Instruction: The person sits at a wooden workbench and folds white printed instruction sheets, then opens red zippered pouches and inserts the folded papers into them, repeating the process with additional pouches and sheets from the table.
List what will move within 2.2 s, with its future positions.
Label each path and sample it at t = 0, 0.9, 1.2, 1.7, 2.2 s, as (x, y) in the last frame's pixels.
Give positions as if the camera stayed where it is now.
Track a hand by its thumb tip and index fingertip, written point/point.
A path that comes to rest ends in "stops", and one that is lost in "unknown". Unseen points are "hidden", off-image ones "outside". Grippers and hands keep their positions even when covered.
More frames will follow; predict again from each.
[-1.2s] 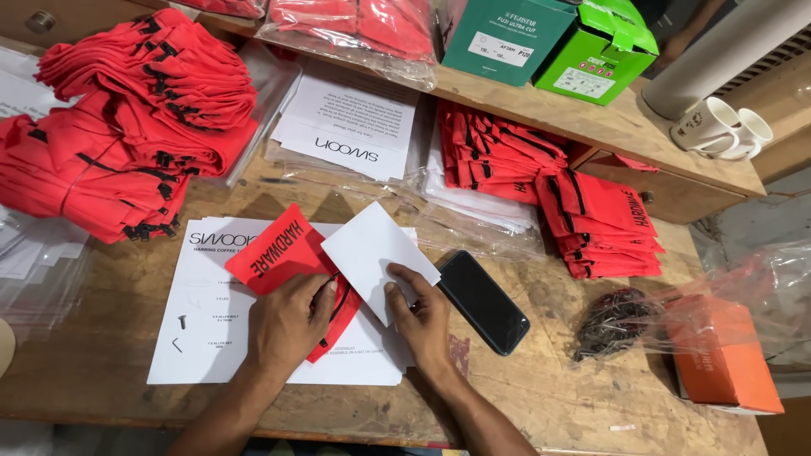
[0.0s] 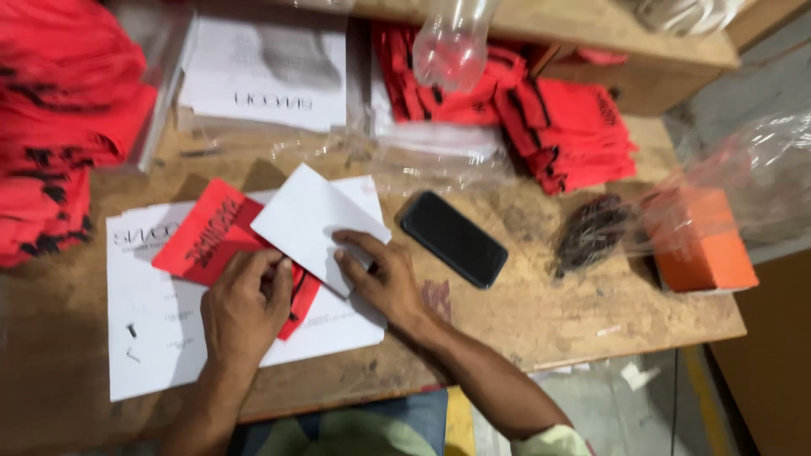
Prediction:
folded white paper sheet: (319, 227) (342, 224) (333, 222) (376, 262) (347, 273)
left hand: (287, 267)/(279, 265) (278, 262)/(263, 268) (280, 261)/(270, 264) (269, 257)/(259, 263) (283, 264)/(276, 268)
right hand: (342, 258)/(338, 239) (353, 249)/(353, 236) (347, 248)/(346, 231) (385, 289)/(384, 268) (357, 303)/(354, 279)

